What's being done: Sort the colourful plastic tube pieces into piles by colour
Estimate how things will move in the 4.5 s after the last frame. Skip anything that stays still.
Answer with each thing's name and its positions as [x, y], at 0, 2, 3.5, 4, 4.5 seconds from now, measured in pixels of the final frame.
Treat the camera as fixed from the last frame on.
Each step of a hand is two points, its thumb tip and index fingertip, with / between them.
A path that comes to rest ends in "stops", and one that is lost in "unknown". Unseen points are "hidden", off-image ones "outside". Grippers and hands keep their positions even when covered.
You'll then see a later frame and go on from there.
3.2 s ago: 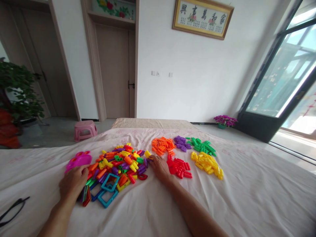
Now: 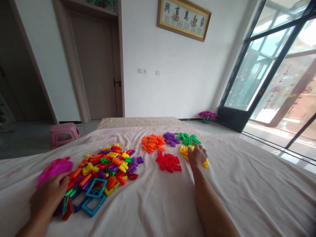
purple tube piece: [140, 160] [140, 160] [143, 161] [175, 139] hidden
right hand: [190, 147]/[192, 143] [146, 157]/[143, 150] [142, 164]/[141, 160] [174, 141]/[173, 139] [166, 142]/[165, 139]

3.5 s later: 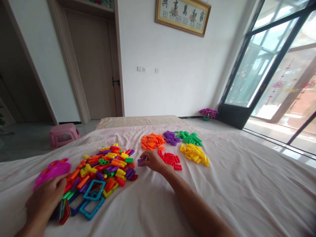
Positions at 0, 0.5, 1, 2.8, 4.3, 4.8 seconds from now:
purple tube piece: [141, 162] [174, 138] hidden hidden hidden hidden
green tube piece: [129, 160] [129, 160] [129, 160] [129, 160] [134, 160] [179, 135]
right hand: [141, 164]/[141, 160] [174, 139]/[173, 137] [165, 141]/[164, 138] [164, 143]/[163, 140] [137, 161]/[134, 160] [179, 137]/[180, 134]

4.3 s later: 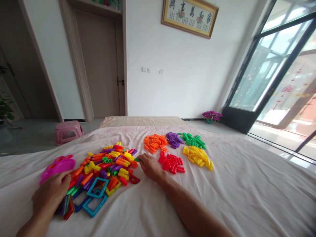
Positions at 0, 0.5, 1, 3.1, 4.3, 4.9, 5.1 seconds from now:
green tube piece: [137, 160] [182, 137] hidden hidden hidden hidden hidden
orange tube piece: [134, 165] [134, 165] [134, 165] [134, 165] [141, 161] [151, 146] hidden
right hand: [140, 161]/[137, 159] [183, 139]/[184, 136] [170, 144]/[168, 141] [173, 145]/[171, 143] [141, 163]/[139, 159] [151, 153]/[147, 146] [144, 159]/[139, 154]

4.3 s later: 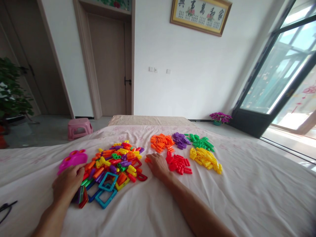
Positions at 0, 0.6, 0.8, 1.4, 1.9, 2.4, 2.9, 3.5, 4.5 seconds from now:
orange tube piece: [148, 160] [158, 145] hidden hidden hidden hidden hidden hidden hidden
yellow tube piece: hidden hidden hidden hidden [137, 154] [144, 149] [157, 141] [158, 141] hidden
yellow tube piece: hidden hidden hidden hidden hidden [140, 156] [140, 156] [141, 157] [148, 157]
right hand: [148, 162]/[146, 158] [158, 152]/[154, 145] [151, 158]/[146, 153] [148, 168]/[139, 167] [140, 159]/[137, 151] [146, 153]/[146, 147] [155, 148]/[153, 144] [144, 160]/[139, 156] [154, 148]/[152, 143]

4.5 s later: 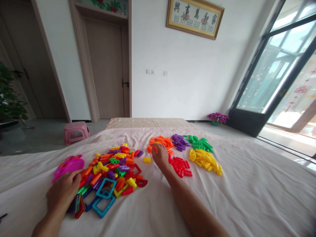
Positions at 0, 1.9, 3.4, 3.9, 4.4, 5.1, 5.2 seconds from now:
yellow tube piece: [147, 160] [147, 160] [200, 152] hidden hidden hidden hidden
right hand: [154, 150]/[152, 146] [164, 154]/[159, 152] [200, 152]/[199, 146] [170, 156]/[170, 159] unknown

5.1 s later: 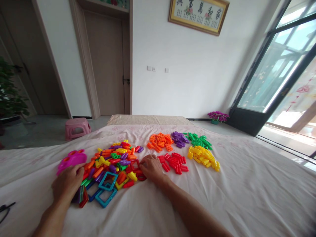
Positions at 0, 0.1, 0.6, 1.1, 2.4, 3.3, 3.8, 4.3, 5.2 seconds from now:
red square frame tile: [137, 166] [137, 166] [138, 164] [135, 168] [104, 192] stops
purple tube piece: [139, 149] [139, 149] [139, 149] [139, 149] [139, 149] [139, 149] [139, 149] [138, 150] [174, 136]
left hand: [83, 166]/[84, 164] [82, 166]/[84, 165] [82, 166]/[85, 164] [93, 159]/[95, 157] unknown
right hand: [141, 165]/[141, 165] [141, 164]/[141, 164] [143, 163]/[142, 160] [139, 163]/[139, 160] [138, 160]/[137, 154] [153, 147]/[152, 143] [141, 157]/[139, 146] [142, 154]/[141, 146] [174, 138]/[175, 134]

